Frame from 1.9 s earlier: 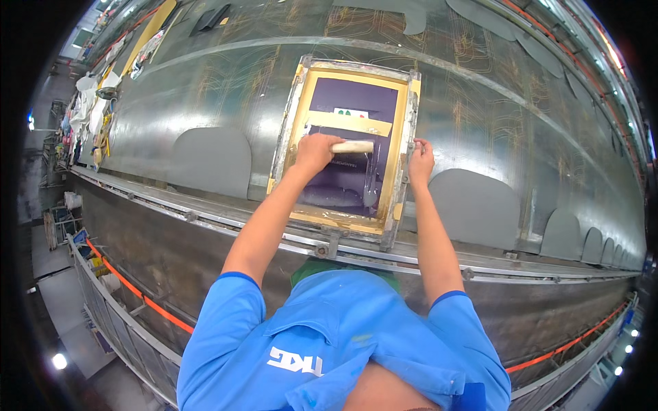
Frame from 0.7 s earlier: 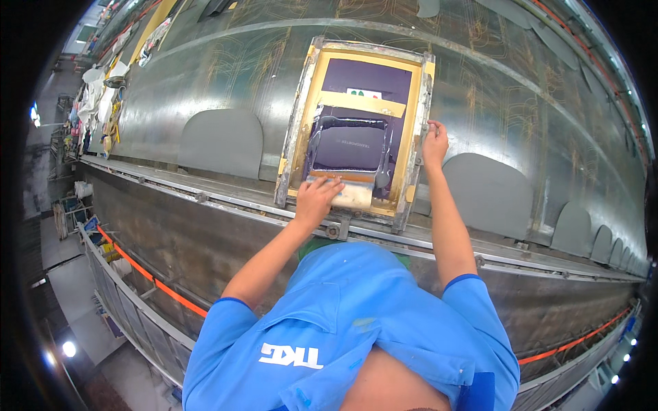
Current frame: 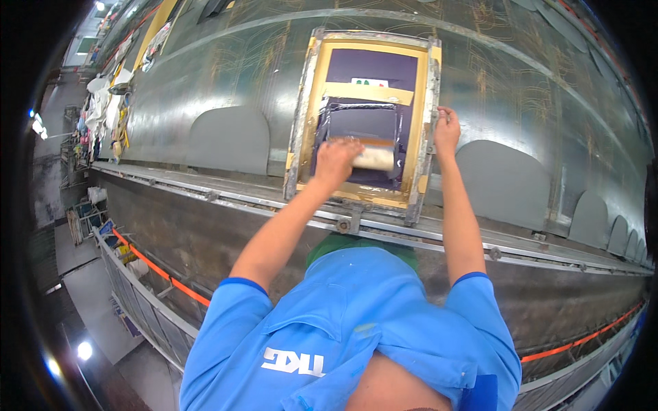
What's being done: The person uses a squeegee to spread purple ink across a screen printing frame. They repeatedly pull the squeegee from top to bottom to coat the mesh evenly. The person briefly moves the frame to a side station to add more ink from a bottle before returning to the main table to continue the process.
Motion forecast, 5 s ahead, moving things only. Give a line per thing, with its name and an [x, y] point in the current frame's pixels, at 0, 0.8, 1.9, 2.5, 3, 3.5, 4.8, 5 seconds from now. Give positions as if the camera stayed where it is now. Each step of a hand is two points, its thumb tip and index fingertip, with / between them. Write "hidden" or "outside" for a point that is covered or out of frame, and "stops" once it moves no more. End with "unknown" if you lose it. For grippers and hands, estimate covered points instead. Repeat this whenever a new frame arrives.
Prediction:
screen printing frame with purple mesh: [365, 120] [242, 106] [243, 119] [244, 116] [243, 116] [245, 114] stops
wooden-handled squeegee: [365, 155] [234, 163] [229, 183] [236, 161] [243, 117] [227, 178] [233, 168] [215, 158]
left hand: [347, 157]/[362, 149] [223, 172]/[231, 155] [217, 186]/[227, 177] [221, 165]/[233, 156] [228, 123]/[237, 112] [217, 181]/[227, 172] [223, 177]/[230, 165] [207, 174]/[203, 161]
right hand: [443, 112]/[439, 111] [299, 89]/[301, 85] [298, 102]/[300, 101] [300, 100]/[301, 98] [298, 99]/[301, 98] [300, 101]/[303, 100] [302, 99]/[306, 95] [297, 94]/[300, 90]

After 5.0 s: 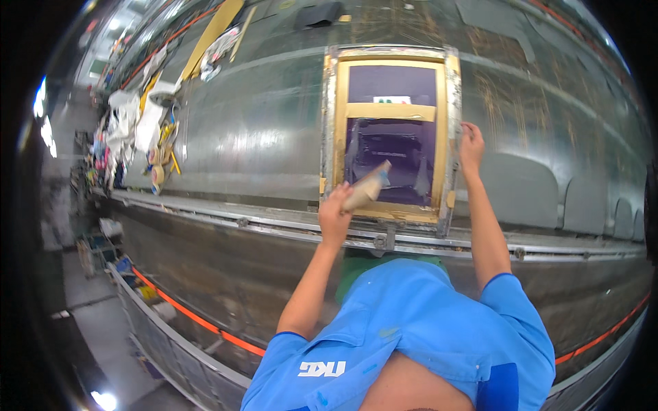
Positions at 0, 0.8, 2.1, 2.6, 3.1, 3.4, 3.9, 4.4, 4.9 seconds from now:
screen printing frame with purple mesh: [390, 134] [165, 161] [151, 346] [120, 297] [111, 280] [108, 266] [101, 259] [96, 256] [91, 244]
wooden-handled squeegee: [367, 187] [142, 211] [180, 367] [140, 316] [127, 297] [121, 287] [112, 278] [105, 272] [98, 259]
left hand: [352, 206]/[349, 190] [137, 223]/[145, 205] [179, 373]/[184, 368] [138, 321]/[143, 318] [125, 301]/[131, 300] [119, 291]/[123, 290] [108, 278]/[113, 277] [101, 269]/[105, 269] [97, 260]/[99, 260]
right hand: [466, 126]/[464, 123] [251, 100]/[262, 86] [132, 321]/[135, 323] [109, 275]/[110, 276] [101, 262]/[102, 263] [103, 252]/[104, 252] [95, 246]/[96, 247] [91, 246]/[92, 246] [88, 233]/[89, 233]

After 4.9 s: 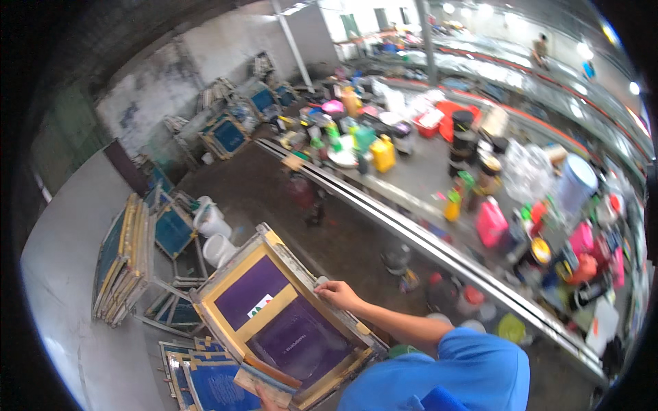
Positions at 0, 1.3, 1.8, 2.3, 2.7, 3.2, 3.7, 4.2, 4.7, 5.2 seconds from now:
screen printing frame with purple mesh: [283, 324] [225, 197] [216, 181] [229, 154] [247, 133] [285, 114] [322, 122] [342, 123] [349, 126] [352, 129]
wooden-handled squeegee: [266, 381] [207, 228] [205, 201] [210, 172] [230, 149] [267, 119] [310, 114] [332, 111] [341, 113] [344, 116]
left hand: [270, 387]/[262, 378] [200, 224]/[206, 232] [203, 199]/[203, 204] [205, 169]/[209, 175] [226, 145]/[230, 151] [264, 116]/[268, 121] [308, 110]/[310, 116] [330, 107]/[332, 113] [341, 110]/[342, 115] [343, 112]/[345, 118]
right hand: [319, 289]/[315, 291] [242, 176]/[241, 178] [227, 162]/[226, 163] [240, 141]/[241, 141] [257, 122]/[258, 122] [291, 106]/[293, 107] [320, 117]/[322, 118] [340, 120]/[342, 121] [346, 123]/[348, 124] [347, 123]/[350, 124]

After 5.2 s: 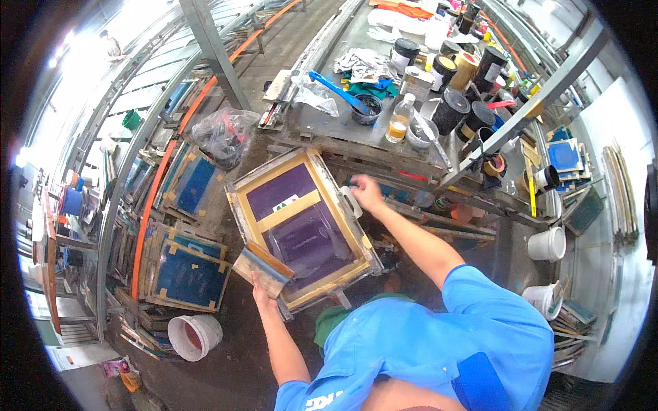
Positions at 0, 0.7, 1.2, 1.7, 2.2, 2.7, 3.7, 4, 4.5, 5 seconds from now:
wooden-handled squeegee: [263, 269] [298, 261] [330, 297] [288, 220] [304, 271] [325, 299] [305, 211] [317, 241] [334, 265] [320, 286]
clear plastic bottle with white cap: [400, 119] [397, 119] [420, 204] [433, 243] [436, 248] [429, 237] [440, 249] [439, 249] [428, 246] [429, 244]
left hand: [253, 272]/[261, 269] [298, 282]/[292, 272] [326, 308]/[329, 295] [283, 234]/[286, 220] [298, 285]/[298, 270] [321, 312]/[324, 295] [297, 222]/[302, 209] [305, 249]/[314, 238] [324, 275]/[331, 262] [315, 302]/[317, 286]
right hand: [350, 190]/[352, 181] [387, 112]/[411, 100] [423, 201]/[430, 190] [431, 245]/[440, 232] [435, 251]/[444, 239] [429, 240]/[436, 229] [438, 252]/[448, 242] [437, 252]/[446, 243] [426, 247]/[433, 239] [427, 245]/[434, 236]

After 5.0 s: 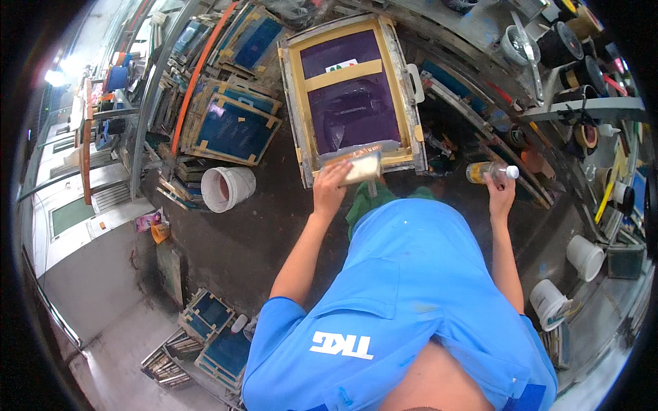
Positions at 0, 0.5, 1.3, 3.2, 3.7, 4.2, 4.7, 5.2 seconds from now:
wooden-handled squeegee: [353, 166] [297, 111] [317, 102] [328, 136] [353, 126] [311, 136] [303, 142] [377, 111]
clear plastic bottle with white cap: [490, 173] [494, 177] [493, 188] [491, 179] [418, 136] [423, 131] [417, 136] [450, 97]
left hand: [342, 181]/[349, 164] [309, 125]/[302, 122] [321, 115]/[313, 107] [333, 146]/[326, 140] [356, 139]/[351, 134] [318, 145]/[315, 143] [309, 150]/[303, 146] [383, 121]/[376, 114]
right hand: [488, 174]/[499, 169] [492, 178]/[504, 172] [492, 189]/[503, 187] [485, 184]/[506, 169] [420, 158]/[420, 125] [418, 155]/[405, 129] [416, 154]/[406, 129] [438, 117]/[447, 84]

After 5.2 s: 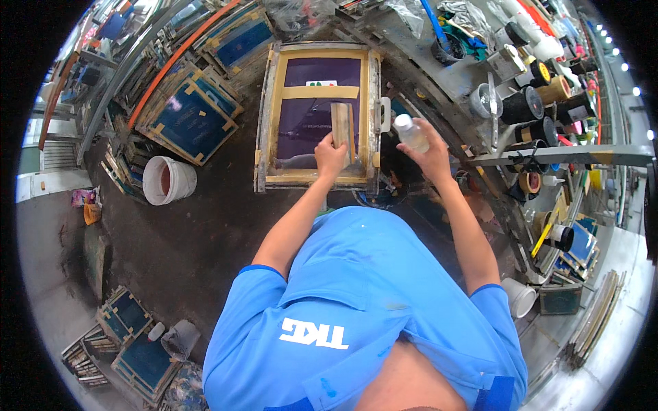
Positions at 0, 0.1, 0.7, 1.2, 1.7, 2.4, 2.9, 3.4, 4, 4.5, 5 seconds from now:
screen printing frame with purple mesh: [320, 113] [320, 113] [320, 113] [320, 114] [320, 111] [319, 112] [319, 112] [325, 115] [250, 109] [179, 66] outside
wooden-handled squeegee: [342, 133] [346, 141] [329, 137] [269, 142] [267, 139] [295, 142] [320, 133] [280, 144] [211, 160] [144, 121] [194, 13]
clear plastic bottle with white cap: [412, 135] [431, 129] [484, 75] [375, 139] [356, 160] [464, 63] stops
left hand: [346, 143]/[340, 136] [348, 152]/[343, 144] [329, 146]/[325, 140] [274, 148]/[268, 145] [271, 149]/[265, 144] [298, 150]/[291, 141] [317, 140]/[311, 137] [271, 141]/[275, 148] [194, 163]/[205, 165] [129, 128]/[141, 128] [180, 9]/[190, 15]
right hand: [402, 147]/[417, 120] [416, 138]/[436, 115] [475, 71]/[497, 68] [375, 155]/[382, 131] [357, 178]/[352, 150] [457, 58]/[480, 57] [474, 63]/[503, 70] [389, 107]/[397, 99] [323, 89]/[323, 82] [235, 38]/[242, 31] outside

